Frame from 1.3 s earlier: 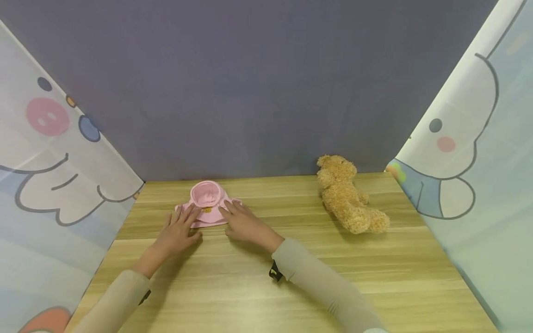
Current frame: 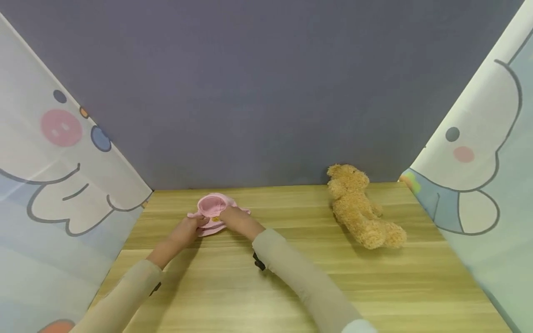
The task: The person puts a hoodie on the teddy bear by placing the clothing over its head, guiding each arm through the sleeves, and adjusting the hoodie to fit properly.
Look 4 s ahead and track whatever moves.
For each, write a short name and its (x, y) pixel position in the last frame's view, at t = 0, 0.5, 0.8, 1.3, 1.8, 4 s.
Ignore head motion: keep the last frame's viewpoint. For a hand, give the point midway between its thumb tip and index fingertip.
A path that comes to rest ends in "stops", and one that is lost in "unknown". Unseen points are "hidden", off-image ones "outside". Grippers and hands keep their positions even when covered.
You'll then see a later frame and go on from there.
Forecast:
small pink hoodie: (214, 215) (215, 214) (216, 214) (217, 210) (237, 199) (358, 170)
left hand: (200, 229) (200, 229) (201, 229) (201, 224) (220, 205) (347, 175)
right hand: (222, 229) (225, 221) (225, 220) (228, 216) (248, 194) (383, 170)

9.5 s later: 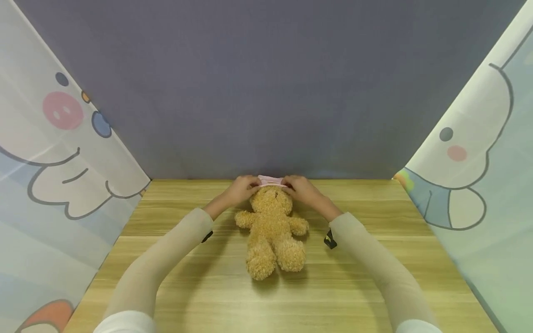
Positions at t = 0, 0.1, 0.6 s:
left hand: (260, 190) (262, 194) (258, 202)
right hand: (280, 190) (279, 193) (278, 202)

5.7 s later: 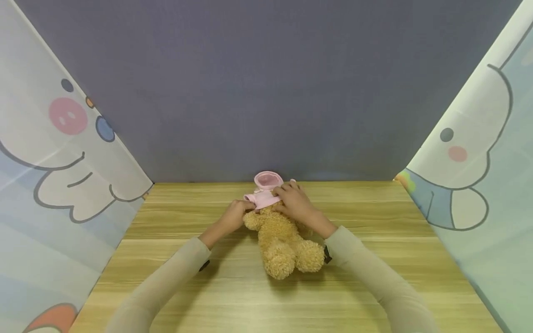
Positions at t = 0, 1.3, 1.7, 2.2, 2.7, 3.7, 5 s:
tan teddy bear: (281, 235) (277, 234) (271, 235) (265, 231) (260, 228) (256, 231) (262, 227)
left hand: (255, 215) (274, 206) (266, 208) (265, 213) (258, 211) (258, 216) (254, 207)
right hand: (271, 205) (282, 208) (273, 207) (272, 203) (275, 195) (280, 204) (282, 194)

